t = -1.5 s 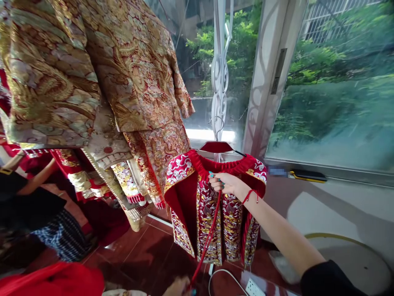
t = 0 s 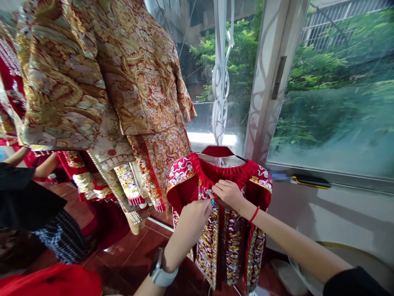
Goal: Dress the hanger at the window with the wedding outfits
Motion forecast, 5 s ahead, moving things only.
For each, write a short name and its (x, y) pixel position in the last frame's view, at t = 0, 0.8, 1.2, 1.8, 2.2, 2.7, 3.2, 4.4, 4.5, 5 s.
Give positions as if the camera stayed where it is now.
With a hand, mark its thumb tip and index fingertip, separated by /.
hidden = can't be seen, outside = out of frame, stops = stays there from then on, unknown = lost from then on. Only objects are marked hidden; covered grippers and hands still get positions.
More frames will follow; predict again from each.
red embroidered pleated skirt: (220, 218) (219, 212) (220, 215) (219, 213) (217, 208) (219, 210) (217, 210) (219, 214) (219, 214) (219, 210)
left hand: (210, 203)/(209, 215) (218, 179)/(226, 178) (219, 178)/(222, 180) (160, 188)/(150, 202) (144, 202)/(135, 216) (197, 190)/(195, 184) (216, 182)/(216, 184) (209, 182)/(200, 192) (208, 182)/(200, 192) (215, 179)/(216, 170)
right hand: (209, 191)/(213, 195) (224, 181)/(221, 186) (222, 178)/(219, 180) (232, 180)/(228, 181) (246, 181)/(243, 180) (238, 184)/(234, 184) (229, 183)/(226, 185) (230, 182)/(232, 188) (232, 183)/(231, 186) (231, 170)/(228, 172)

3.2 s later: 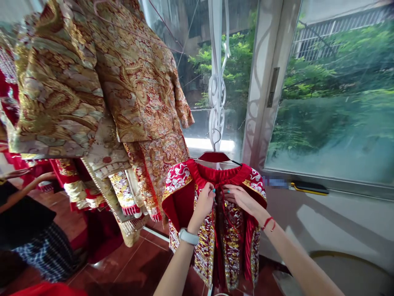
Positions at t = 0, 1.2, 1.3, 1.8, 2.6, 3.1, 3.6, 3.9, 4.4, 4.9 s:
left hand: (214, 190)/(214, 192) (207, 190)/(197, 201) (205, 191)/(198, 201) (213, 187)/(214, 177) (215, 183)/(217, 184) (207, 187)/(209, 189) (206, 191)/(202, 197) (207, 190)/(205, 193) (202, 194)/(204, 194) (194, 196)/(194, 179)
right hand: (227, 191)/(224, 192) (229, 190)/(230, 196) (231, 191)/(230, 193) (229, 177)/(226, 179) (221, 182)/(217, 186) (235, 183)/(230, 188) (234, 183)/(238, 191) (234, 181)/(237, 189) (241, 187)/(244, 193) (255, 190)/(257, 174)

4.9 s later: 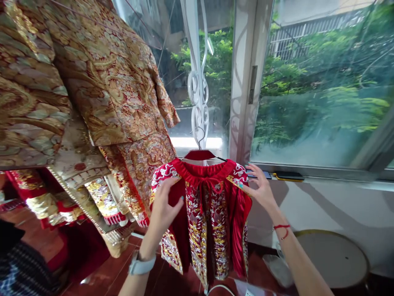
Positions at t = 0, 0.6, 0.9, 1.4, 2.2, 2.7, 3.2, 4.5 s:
red embroidered pleated skirt: (202, 218) (206, 213) (205, 210) (205, 214) (207, 220) (202, 220) (200, 218) (210, 224)
left hand: (180, 196)/(179, 179) (149, 191)/(154, 169) (158, 194)/(151, 179) (132, 199)/(135, 183) (188, 197)/(185, 193) (175, 207)/(173, 206) (163, 184)/(160, 165) (145, 193)/(164, 174)
right hand: (240, 184)/(241, 168) (244, 173)/(234, 162) (237, 177)/(232, 158) (244, 170)/(231, 162) (251, 175)/(240, 161) (241, 178)/(234, 165) (241, 175)/(235, 164) (247, 172)/(238, 162)

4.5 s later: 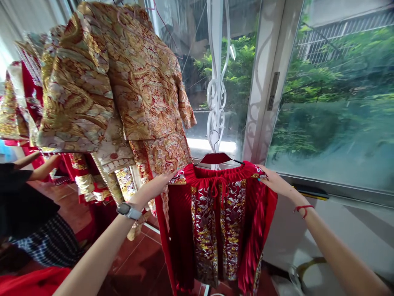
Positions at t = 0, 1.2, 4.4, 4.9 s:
red embroidered pleated skirt: (217, 224) (217, 220) (213, 204) (215, 206)
red and gold embroidered jacket: (34, 282) (34, 282) (223, 232) (189, 226)
right hand: (260, 179)/(251, 168) (253, 176)/(250, 169) (229, 260)/(219, 235) (246, 193)/(245, 176)

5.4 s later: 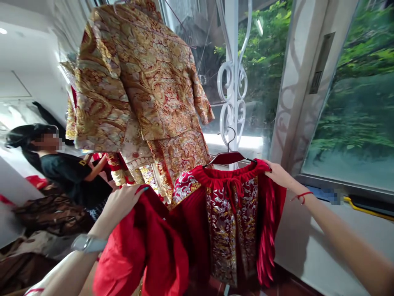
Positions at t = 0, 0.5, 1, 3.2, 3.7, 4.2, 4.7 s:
red embroidered pleated skirt: (231, 220) (254, 224) (261, 230) hidden hidden (257, 213) (257, 213)
red and gold embroidered jacket: (178, 228) (162, 215) (174, 231) (175, 219) (192, 217) (208, 211) (213, 206)
right hand: (264, 169)/(256, 161) (293, 175)/(279, 177) (284, 191)/(266, 177) unknown

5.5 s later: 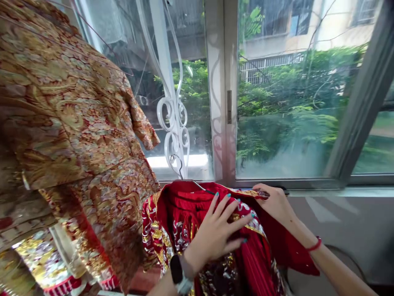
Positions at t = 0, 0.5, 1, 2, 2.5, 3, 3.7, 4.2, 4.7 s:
red embroidered pleated skirt: (212, 234) (196, 222) (198, 235) (197, 289) stops
red and gold embroidered jacket: (215, 226) (195, 238) (174, 233) (191, 247) (184, 252) (180, 260) (178, 260) (186, 262) (188, 260)
left hand: (243, 242)/(253, 220) (228, 199)/(232, 192) (210, 203)/(206, 187) (151, 258)/(146, 237) (161, 263)/(160, 239) (105, 262)/(107, 250) (97, 250)/(98, 247) (119, 255)/(109, 233) (112, 244)/(109, 229)
right hand: (258, 197)/(253, 196) (261, 196)/(250, 196) (235, 250)/(227, 225) (237, 191)/(227, 180) (233, 210)/(231, 192) (219, 195)/(215, 185) (228, 186)/(222, 184) (233, 206)/(231, 191) (240, 204)/(235, 195)

